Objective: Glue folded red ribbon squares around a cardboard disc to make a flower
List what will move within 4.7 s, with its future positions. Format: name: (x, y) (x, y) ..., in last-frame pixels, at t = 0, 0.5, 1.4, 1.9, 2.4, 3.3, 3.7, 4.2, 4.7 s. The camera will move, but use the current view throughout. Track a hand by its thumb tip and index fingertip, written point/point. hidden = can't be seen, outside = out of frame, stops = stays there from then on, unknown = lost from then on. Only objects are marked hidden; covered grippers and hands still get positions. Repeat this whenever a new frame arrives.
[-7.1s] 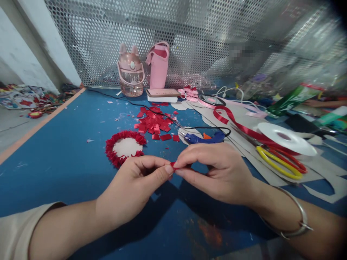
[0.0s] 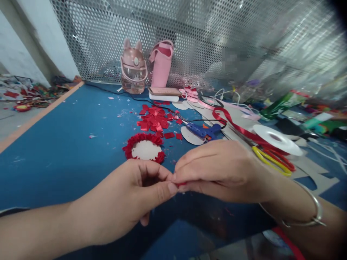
cardboard disc with red ribbon petals: (145, 150) (145, 150) (145, 150) (150, 154) (151, 154) (148, 150) (167, 149) (182, 154) (180, 156)
red ribbon square: (179, 185) (178, 184) (171, 173) (161, 146) (159, 145) (159, 143) hidden hidden hidden
left hand: (189, 191)/(178, 199) (159, 176)/(162, 185) (165, 175)/(170, 188) (144, 143)/(141, 121) (143, 145)/(142, 124) (135, 137)/(141, 125) (150, 145)/(150, 120) (184, 149)/(205, 144) (177, 146)/(195, 153)
right hand: (179, 184)/(172, 184) (169, 176)/(182, 184) (171, 170)/(172, 175) (164, 143)/(164, 147) (163, 143)/(162, 147) (173, 119)/(174, 121) (181, 150)/(189, 162) (190, 157)/(184, 161) (193, 164)/(189, 171)

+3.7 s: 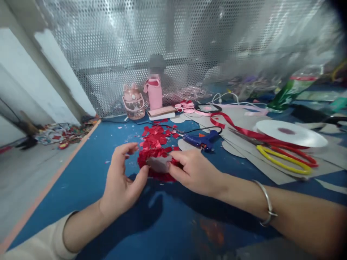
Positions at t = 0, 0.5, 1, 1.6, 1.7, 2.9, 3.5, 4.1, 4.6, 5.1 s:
cardboard disc with red ribbon petals: (159, 164) (163, 166) (159, 168) (158, 162) (158, 162) (135, 168) stops
blue hot glue gun: (200, 142) (200, 142) (200, 142) (200, 142) (200, 142) (200, 142) (201, 139) (205, 156) (204, 157) (201, 148)
red ribbon square: hidden hidden hidden hidden hidden (168, 151) (177, 176) stops
left hand: (143, 163)/(138, 145) (162, 163)/(168, 158) (157, 161)/(163, 165) (156, 162)/(154, 140) (155, 162)/(156, 148) (166, 160)/(163, 149) (169, 193)/(172, 175) (172, 196)/(175, 181) stops
right hand: (169, 163)/(177, 172) (172, 168)/(170, 172) (173, 173)/(173, 180) (173, 166)/(175, 172) (172, 168)/(171, 172) (214, 136)/(198, 134) (211, 143)/(199, 140) (204, 164)/(208, 165) (205, 165)/(209, 165) (219, 146)/(198, 142)

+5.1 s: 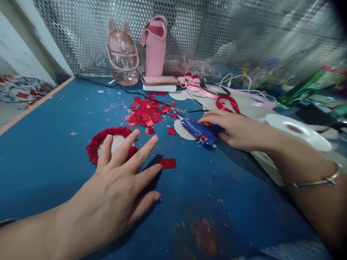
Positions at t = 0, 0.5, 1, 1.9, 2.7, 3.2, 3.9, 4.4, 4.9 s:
blue hot glue gun: (201, 133) (205, 126) stops
red ribbon square: (168, 164) (167, 163) (168, 146) (173, 170) (173, 168) (172, 159) (165, 155) (172, 167) (173, 167)
left hand: (154, 187)/(162, 169) (156, 186)/(163, 169) (172, 157)/(165, 161) (178, 160)/(165, 178) (169, 158)/(174, 171) (183, 162)/(171, 174) (170, 157)/(164, 162) (175, 164)/(168, 173) (176, 166)/(169, 175)
right hand: (224, 134)/(198, 126) (173, 162)/(169, 161) (179, 149)/(175, 155) (179, 171)/(176, 169) (179, 162)/(179, 166) (169, 173)/(177, 168) (184, 149)/(176, 128) (178, 162)/(174, 168) (179, 162)/(174, 167)

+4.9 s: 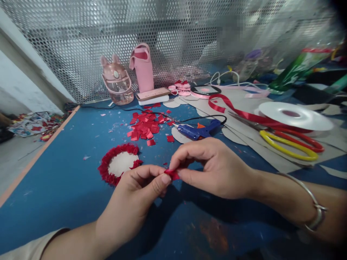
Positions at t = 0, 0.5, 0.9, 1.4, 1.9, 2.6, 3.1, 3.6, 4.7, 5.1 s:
cardboard disc with red ribbon petals: (120, 164) (120, 164) (120, 164) (120, 164) (120, 164) (120, 164) (123, 165) (135, 188) stops
blue hot glue gun: (198, 131) (198, 131) (198, 131) (198, 131) (198, 131) (197, 134) (192, 134) hidden (191, 172) (189, 176)
red ribbon square: (172, 174) (171, 174) (170, 176) (168, 175) (169, 171) (167, 172) (115, 140) (136, 159) stops
left hand: (174, 173)/(171, 182) (175, 175)/(171, 182) (173, 174)/(171, 185) (170, 174)/(171, 172) (171, 174)/(172, 179) (172, 175)/(170, 179) (115, 144)/(117, 145) (132, 161)/(138, 161) (131, 160)/(136, 162) (131, 161)/(136, 163)
right hand: (177, 169)/(173, 174) (176, 171)/(172, 175) (175, 174)/(169, 181) (172, 171)/(171, 178) (172, 170)/(160, 158) (203, 131)/(186, 133) (206, 132)/(190, 133) unknown

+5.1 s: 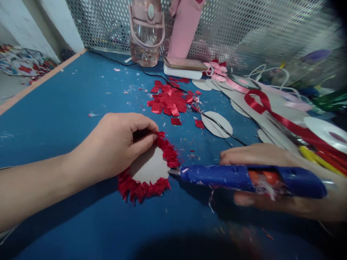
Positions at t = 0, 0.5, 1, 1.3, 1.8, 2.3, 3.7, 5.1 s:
cardboard disc with red ribbon petals: (149, 166) (148, 167) (148, 167) (152, 172) (152, 172) (152, 172) (152, 172) (154, 170)
blue hot glue gun: (254, 178) (254, 186) (241, 140) (237, 126) (223, 118) stops
red ribbon square: (160, 134) (160, 135) (160, 135) (162, 128) (180, 150) (186, 188) (187, 173) (173, 165)
left hand: (153, 135)/(158, 139) (153, 135)/(157, 139) (153, 136)/(158, 139) (155, 130)/(158, 132) (197, 163)/(177, 166) (203, 204)/(186, 205) (185, 179)/(182, 195) (154, 147)/(163, 131)
right hand: (230, 192)/(248, 191) (227, 199)/(244, 194) unknown

